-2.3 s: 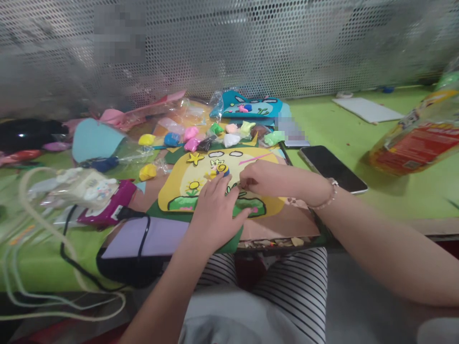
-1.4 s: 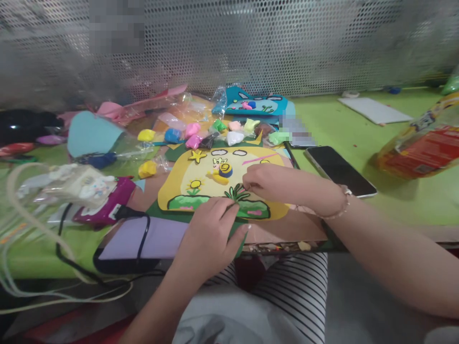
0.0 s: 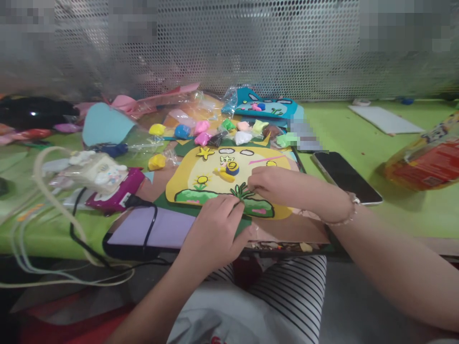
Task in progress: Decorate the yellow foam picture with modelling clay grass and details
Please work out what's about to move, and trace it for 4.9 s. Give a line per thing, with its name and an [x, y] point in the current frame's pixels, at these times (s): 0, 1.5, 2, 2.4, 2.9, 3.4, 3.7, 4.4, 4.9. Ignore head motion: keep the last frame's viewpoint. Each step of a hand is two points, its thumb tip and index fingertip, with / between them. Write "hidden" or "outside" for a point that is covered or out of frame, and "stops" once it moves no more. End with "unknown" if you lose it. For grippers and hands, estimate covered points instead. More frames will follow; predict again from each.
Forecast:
left hand: [249, 225]/[245, 211] [249, 226]/[245, 210] [242, 206]/[244, 196] [244, 199]/[245, 190] [243, 193]/[242, 197] [242, 191]/[241, 195] stops
right hand: [257, 189]/[259, 195] [250, 190]/[248, 199] unknown

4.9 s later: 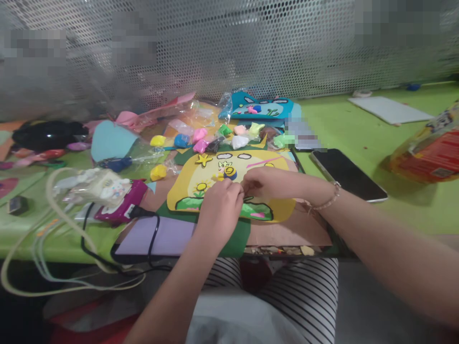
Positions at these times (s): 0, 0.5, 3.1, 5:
left hand: [239, 193]/[240, 198] [229, 192]/[233, 195] [240, 214]/[245, 215] [240, 218]/[247, 213]
right hand: [253, 194]/[250, 194] [257, 193]/[250, 196] [269, 203]/[270, 208] [267, 204]/[264, 205]

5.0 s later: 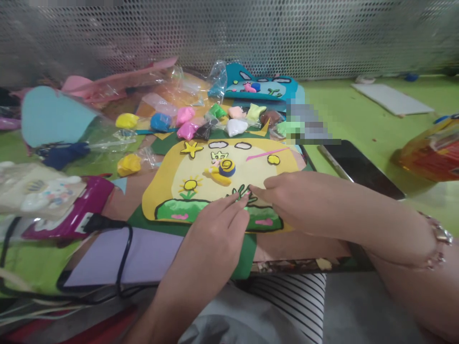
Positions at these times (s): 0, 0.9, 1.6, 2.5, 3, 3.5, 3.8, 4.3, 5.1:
small green clay piece: [247, 194] [247, 194] [242, 209] [238, 212] [241, 201] [245, 193] stops
left hand: [242, 226]/[250, 219] [240, 226]/[246, 226] [233, 220]/[245, 213] [230, 219]/[240, 206] [230, 216]/[236, 202] [237, 211]/[237, 198] [234, 213]/[237, 200] [240, 221]/[241, 204] [240, 222]/[240, 205]
right hand: [273, 206]/[268, 206] [265, 207]/[271, 208] [255, 213]/[250, 222] [239, 221]/[253, 227] [243, 197]/[246, 204] [258, 186]/[259, 195] [265, 191]/[265, 201] [262, 195]/[266, 204] [261, 195]/[266, 205]

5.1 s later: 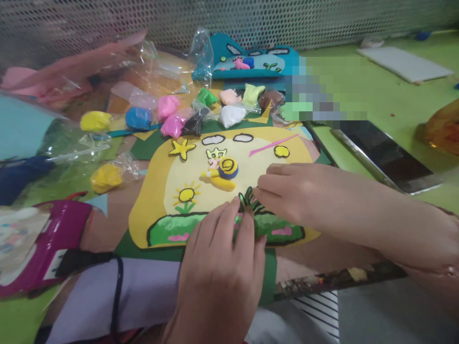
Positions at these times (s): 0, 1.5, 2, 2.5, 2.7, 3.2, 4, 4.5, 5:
left hand: [254, 236]/[250, 214] [277, 247]/[255, 203] [279, 248]/[252, 200] [276, 246]/[254, 198] [275, 246]/[255, 198] [277, 246]/[255, 199] [276, 244]/[252, 197] [276, 245]/[253, 200] [272, 242]/[257, 196]
right hand: [273, 198]/[280, 209] [280, 200]/[284, 207] [284, 207]/[295, 214] [274, 248]/[296, 227] [274, 262]/[297, 230] [267, 240]/[286, 221] [272, 245]/[287, 221] [273, 240]/[293, 224] [272, 253]/[280, 212]

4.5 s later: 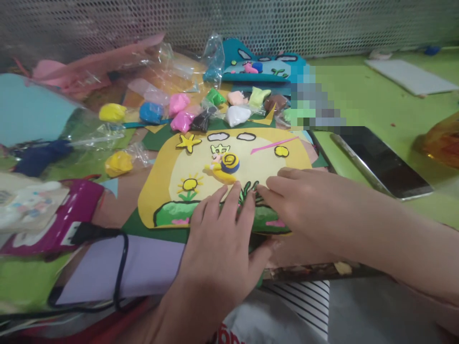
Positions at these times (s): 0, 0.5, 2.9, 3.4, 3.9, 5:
left hand: [268, 236]/[250, 194] [264, 234]/[254, 191] [275, 243]/[254, 195] [273, 241]/[254, 195] [265, 234]/[251, 193] [262, 236]/[253, 196]
right hand: [265, 231]/[285, 218] [264, 243]/[275, 207] [271, 192]/[270, 200] [265, 193]/[262, 200] [260, 193]/[248, 191] [289, 151]/[285, 171]

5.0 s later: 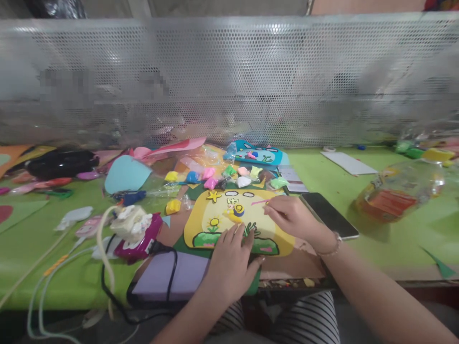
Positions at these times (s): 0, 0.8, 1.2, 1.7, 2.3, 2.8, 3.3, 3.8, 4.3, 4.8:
pink clay modelling tool: [261, 202] [261, 202] [261, 202] [261, 202] [261, 202] [261, 202] [259, 201] [265, 190] [253, 209] [254, 211]
left hand: [260, 257]/[254, 231] [262, 255]/[254, 230] [263, 254]/[254, 229] [263, 254]/[254, 230] [263, 254]/[254, 230] [263, 253]/[254, 230] [264, 252]/[254, 229] [262, 260]/[254, 230] [248, 272]/[244, 240] [259, 272]/[248, 242]
right hand: [267, 205]/[268, 214] [264, 229]/[268, 236] [263, 236]/[260, 236] [270, 236]/[264, 236] [268, 235]/[264, 237] [269, 233]/[263, 236] [266, 203]/[260, 205] [263, 187]/[261, 191] [245, 210]/[253, 208] [246, 210]/[253, 209]

